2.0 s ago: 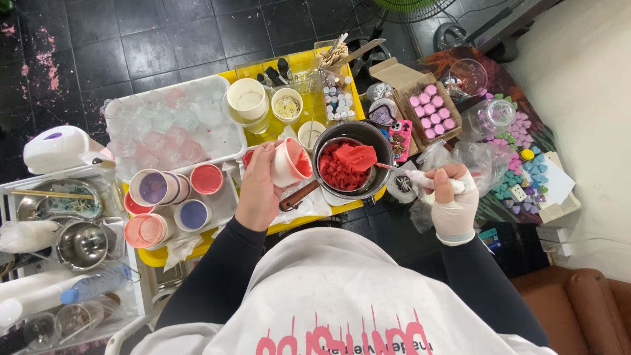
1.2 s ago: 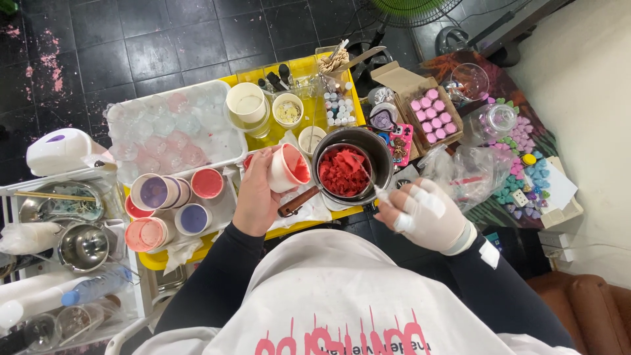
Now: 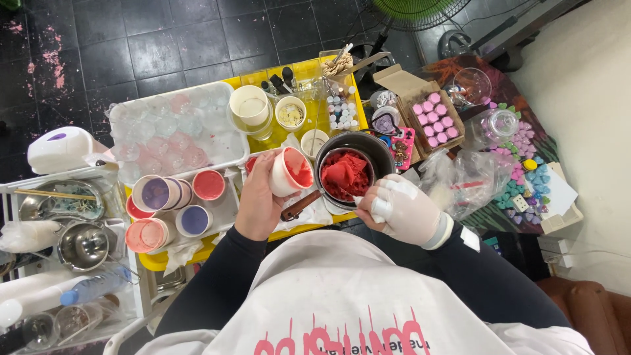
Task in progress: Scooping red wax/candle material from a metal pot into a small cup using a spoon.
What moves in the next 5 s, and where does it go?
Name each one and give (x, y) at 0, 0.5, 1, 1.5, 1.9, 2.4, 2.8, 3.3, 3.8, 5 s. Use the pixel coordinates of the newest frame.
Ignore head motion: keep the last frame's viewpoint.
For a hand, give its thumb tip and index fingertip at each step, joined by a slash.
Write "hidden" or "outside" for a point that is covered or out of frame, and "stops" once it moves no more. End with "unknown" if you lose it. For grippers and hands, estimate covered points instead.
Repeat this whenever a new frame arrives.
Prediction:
white paper cup with red wax: (292, 172) (298, 173) (310, 168) (319, 181) (318, 187) (323, 172) (322, 168) stops
metal spoon with white wrapped handle: (357, 198) (376, 186) (410, 177) (367, 202) (379, 207) (384, 174) (386, 176) (387, 181) (363, 196) (366, 177)
left hand: (266, 156)/(284, 151) (277, 156)/(289, 154) (281, 145)/(307, 146) (301, 144)/(326, 160) (303, 155)/(332, 174) (312, 138)/(332, 167) (311, 137)/(323, 164) (309, 139)/(321, 164) (305, 140)/(322, 160) (300, 143)/(322, 150)
right hand: (358, 213)/(366, 209) (380, 198)/(391, 198) (435, 182)/(439, 188) (383, 233)/(384, 219) (395, 243)/(397, 227) (406, 204)/(402, 188) (406, 201)/(407, 186) (404, 201)/(408, 194) (377, 226)/(380, 212) (391, 170)/(385, 176)

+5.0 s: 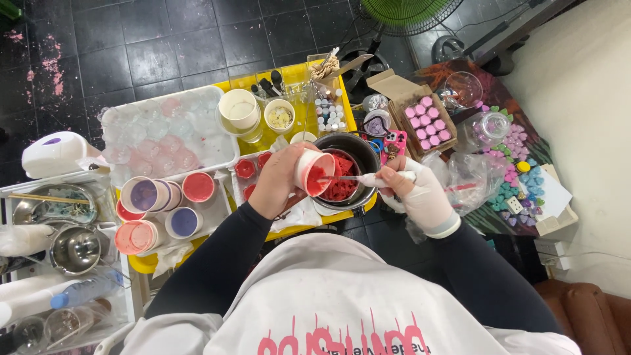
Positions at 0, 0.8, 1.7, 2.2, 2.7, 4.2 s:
white paper cup with red wax: (314, 173) (297, 152) (303, 164) (301, 169) (299, 170) (308, 170)
metal spoon with white wrapped handle: (363, 178) (384, 189) (378, 195) (371, 200) (371, 195) (351, 197)
left hand: (296, 146)/(319, 152) (269, 137)/(293, 135) (277, 147)/(301, 145) (274, 150)/(299, 150) (274, 152)/(298, 151) (283, 148)/(301, 147)
right hand: (387, 172)/(382, 178) (398, 205)/(404, 206) (392, 220)/(382, 214) (374, 225)/(376, 217) (376, 217)/(378, 211) (379, 189)/(370, 203)

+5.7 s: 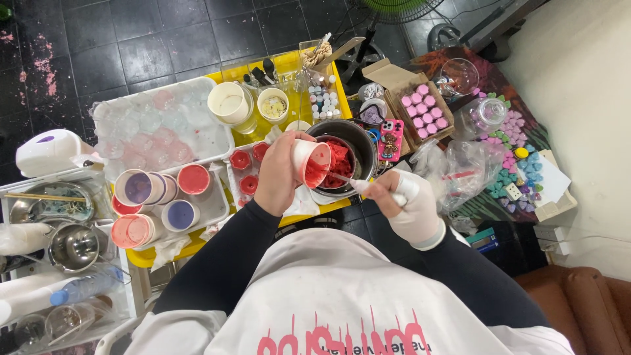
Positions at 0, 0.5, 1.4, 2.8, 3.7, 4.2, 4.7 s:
white paper cup with red wax: (312, 163) (314, 157) (295, 151) (295, 158) (290, 158) (284, 155) (300, 164)
metal spoon with white wrapped handle: (353, 182) (360, 176) (375, 191) (387, 164) (353, 183) (357, 182) (402, 186)
left hand: (288, 135)/(310, 138) (289, 132)/(310, 135) (266, 130)/(286, 128) (264, 141)/(286, 135) (256, 144)/(280, 136) (250, 143)/(275, 133) (268, 141)/(294, 138)
right hand: (373, 186)/(374, 197) (389, 165)/(379, 176) (368, 212)/(373, 202) (402, 174)/(403, 168) (358, 203)/(351, 196) (358, 198)/(359, 192) (439, 200)/(435, 194)

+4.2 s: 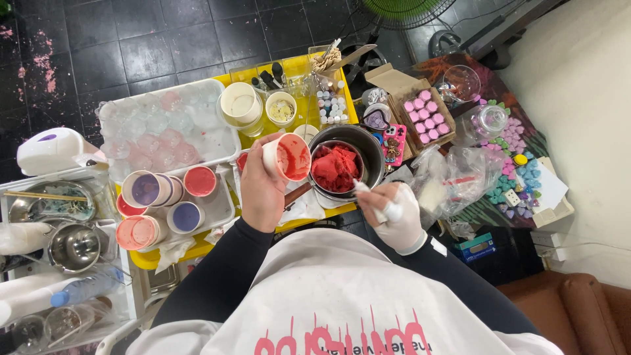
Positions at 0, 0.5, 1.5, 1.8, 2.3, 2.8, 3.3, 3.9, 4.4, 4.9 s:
white paper cup with red wax: (287, 158) (303, 167) (319, 169) (318, 163) (316, 154) (317, 154) (303, 150) (293, 156) (290, 160) (293, 162)
metal spoon with white wrapped handle: (359, 185) (405, 190) (365, 182) (363, 185) (358, 181) (359, 175) (383, 173) (351, 189) (365, 182) (366, 178)
left hand: (253, 145)/(278, 136) (272, 144)/(297, 141) (300, 143)/(317, 145) (297, 140)/(312, 138) (293, 133)/(309, 133) (298, 139)/(311, 135) (277, 135)/(293, 131) (263, 144)/(277, 137) (259, 148)/(274, 141) (262, 151)/(279, 144)
right hand: (360, 201)/(361, 196) (441, 204)/(438, 198) (371, 197)/(380, 198) (378, 196)/(378, 204) (379, 174)/(372, 186) (391, 161)/(378, 172) (415, 167)/(402, 175) (362, 214)/(351, 206) (368, 202)/(367, 197) (371, 199)/(370, 192)

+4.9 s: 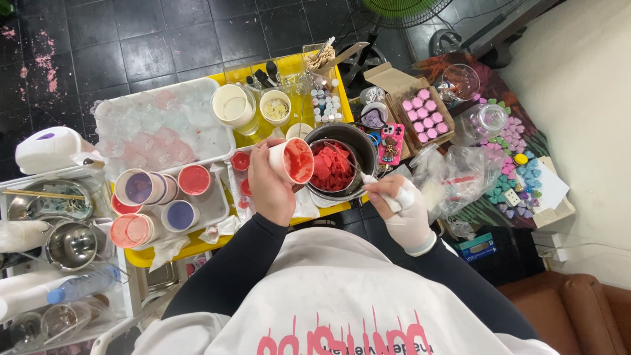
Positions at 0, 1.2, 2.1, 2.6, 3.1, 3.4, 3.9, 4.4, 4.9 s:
white paper cup with red wax: (292, 161) (285, 166) (291, 169) (315, 171) (323, 167) (323, 168) (321, 175) (316, 170) (311, 173)
metal spoon with white wrapped handle: (365, 177) (363, 172) (367, 169) (395, 203) (370, 192) (351, 190) (355, 181) (357, 196) (352, 203)
left hand: (261, 149)/(278, 143) (252, 155)/(270, 147) (259, 158)/(276, 149) (290, 145)/(315, 142) (300, 139)/(326, 141) (305, 143)/(323, 147) (301, 151)/(322, 155) (290, 149)/(313, 148) (286, 148)/(311, 147)
right hand: (370, 197)/(369, 191) (380, 187)/(372, 176) (379, 184)/(375, 177) (427, 225)/(433, 211) (385, 215)/(387, 205) (357, 214)/(354, 206) (367, 184)/(376, 188) (381, 194)/(381, 200) (372, 237)/(364, 223)

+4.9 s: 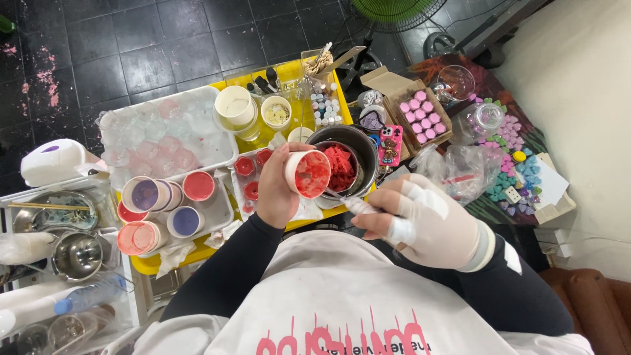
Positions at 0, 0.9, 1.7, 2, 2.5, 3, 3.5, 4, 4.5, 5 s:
white paper cup with red wax: (308, 174) (309, 176) (308, 182) (307, 181) (309, 184) (311, 189) stops
metal spoon with white wrapped handle: (347, 201) (352, 204) (362, 178) (353, 194) (351, 190) (356, 185) (357, 193) (358, 198) (365, 185) (362, 186)
left hand: (281, 149)/(306, 148) (283, 154)/(304, 151) (287, 153)/(310, 160) (287, 154)/(307, 160) (293, 159)/(310, 163) (295, 163)/(319, 169) (297, 166)/(313, 169) (296, 165)/(313, 168) (294, 164)/(312, 167) (297, 169)/(313, 171)
right hand: (368, 234)/(359, 220) (361, 232)/(361, 215) (381, 211)/(380, 193) (372, 215)/(375, 204) (369, 213)/(371, 201) (375, 212)/(370, 196) (376, 214)/(378, 201) (376, 218)/(379, 206) (387, 204)/(389, 195) (382, 207)/(382, 196)

